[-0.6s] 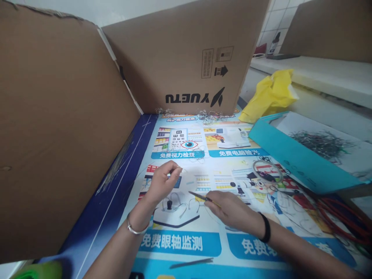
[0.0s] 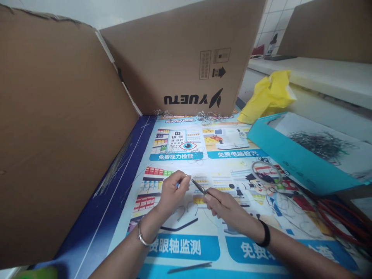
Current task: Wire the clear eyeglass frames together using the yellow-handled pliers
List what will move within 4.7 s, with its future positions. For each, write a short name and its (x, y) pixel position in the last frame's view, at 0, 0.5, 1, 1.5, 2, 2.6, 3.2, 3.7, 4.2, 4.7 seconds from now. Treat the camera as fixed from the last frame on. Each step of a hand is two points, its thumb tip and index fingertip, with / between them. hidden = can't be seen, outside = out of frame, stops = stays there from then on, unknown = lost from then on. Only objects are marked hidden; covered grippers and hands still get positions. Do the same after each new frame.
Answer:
yellow-handled pliers: (208, 195) (207, 194) (207, 194) (208, 196) (208, 205) (211, 188) (215, 190) stops
left hand: (189, 176)/(188, 187) (190, 178)/(189, 188) (190, 178)/(188, 188) (189, 179)/(186, 188) (187, 178)/(183, 185) (190, 183)/(188, 189) (198, 178)/(198, 181) (183, 152)/(184, 155) (189, 161)/(193, 162) (186, 163)/(190, 166)
right hand: (205, 195)/(211, 207) (205, 193)/(211, 206) (205, 194)/(211, 206) (205, 196)/(213, 205) (204, 203)/(209, 209) (209, 193)/(209, 186) (202, 175)/(201, 181) (209, 146)/(209, 151) (209, 151)/(208, 154) (211, 149)/(210, 153)

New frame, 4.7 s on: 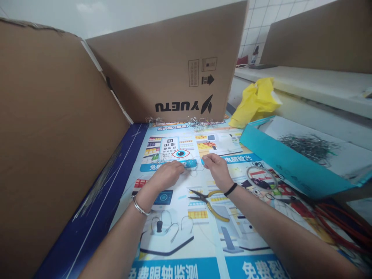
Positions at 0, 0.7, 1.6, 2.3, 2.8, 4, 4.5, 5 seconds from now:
clear eyeglass frame: (194, 167) (194, 164) (190, 165) (191, 169) (192, 172) (186, 176) (185, 179) (191, 177)
left hand: (179, 173)/(183, 176) (182, 167)/(184, 168) (181, 161)/(178, 163) (182, 162)/(180, 160) (186, 167)/(186, 166) (179, 168)/(183, 170) stops
right hand: (204, 157)/(203, 161) (204, 155)/(205, 158) (201, 158)/(200, 161) (200, 161)/(198, 165) (199, 163)/(199, 166) (188, 187)/(191, 193) (192, 189)/(193, 194) (202, 163)/(204, 169)

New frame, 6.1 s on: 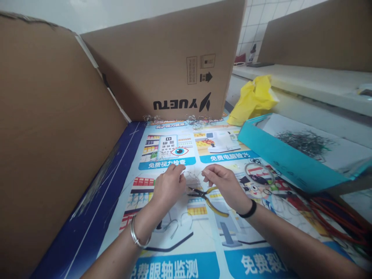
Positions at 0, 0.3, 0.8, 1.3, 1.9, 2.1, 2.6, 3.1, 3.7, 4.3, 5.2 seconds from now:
clear eyeglass frame: (194, 178) (195, 179) (195, 180) (197, 181) (198, 181) (198, 181) (199, 184) (200, 185) stops
left hand: (179, 176)/(184, 169) (183, 178)/(189, 170) (183, 179)/(189, 171) (186, 181)/(192, 179) (189, 180)/(196, 177) (189, 179)/(199, 176) (193, 181)/(199, 184) (192, 184)/(197, 187) (194, 184)/(199, 187) (196, 182)/(196, 187) (194, 186)/(197, 192)
right hand: (205, 171)/(204, 175) (205, 172)/(204, 176) (202, 176)/(201, 181) (203, 174)/(202, 177) (204, 171)/(203, 175) (204, 171)/(204, 175) (203, 172)/(203, 177) (202, 173)/(202, 178) (202, 174)/(202, 179) (201, 176)/(201, 180) (201, 177)/(202, 183)

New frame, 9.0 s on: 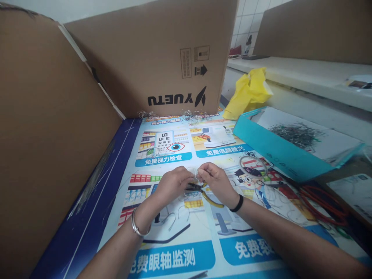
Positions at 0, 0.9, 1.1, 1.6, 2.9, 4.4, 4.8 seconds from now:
left hand: (190, 178)/(195, 181) (186, 182)/(188, 187) (184, 182)/(187, 186) (187, 182)/(190, 186) (193, 183)/(197, 187) (192, 174)/(191, 176) (192, 174)/(192, 176)
right hand: (199, 170)/(200, 174) (199, 174)/(199, 178) (198, 178)/(197, 183) (199, 174)/(200, 178) (198, 169)/(199, 172) (201, 179)/(197, 170) (213, 189)/(205, 176)

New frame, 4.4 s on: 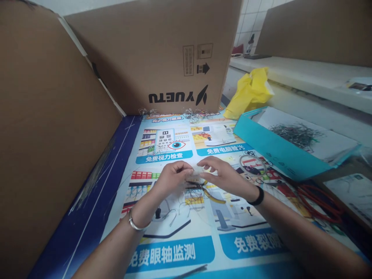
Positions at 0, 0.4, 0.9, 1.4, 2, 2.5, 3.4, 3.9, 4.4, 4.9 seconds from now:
yellow-handled pliers: (206, 189) (206, 189) (206, 189) (206, 189) (206, 189) (206, 189) (206, 189) (211, 187) (229, 189) (225, 182)
clear eyeglass frame: (195, 180) (195, 184) (189, 183) (190, 179) (188, 178) (196, 191) (194, 187) (196, 188) (196, 189) (192, 187)
left hand: (193, 171)/(192, 173) (193, 171)/(193, 173) (188, 166)/(187, 166) (186, 164)/(187, 166) (185, 163)/(186, 165) (196, 174)/(197, 177) (192, 170)/(191, 175) (196, 173)/(194, 177) (193, 171)/(193, 175) (187, 165)/(186, 168)
right hand: (202, 177)/(198, 168) (214, 186)/(206, 174) (252, 204)/(256, 211) (258, 206)/(259, 210) (258, 208)/(258, 212) (249, 208)/(250, 214) (217, 202)/(210, 180) (221, 198)/(212, 180) (240, 198)/(228, 185) (220, 183)/(223, 188)

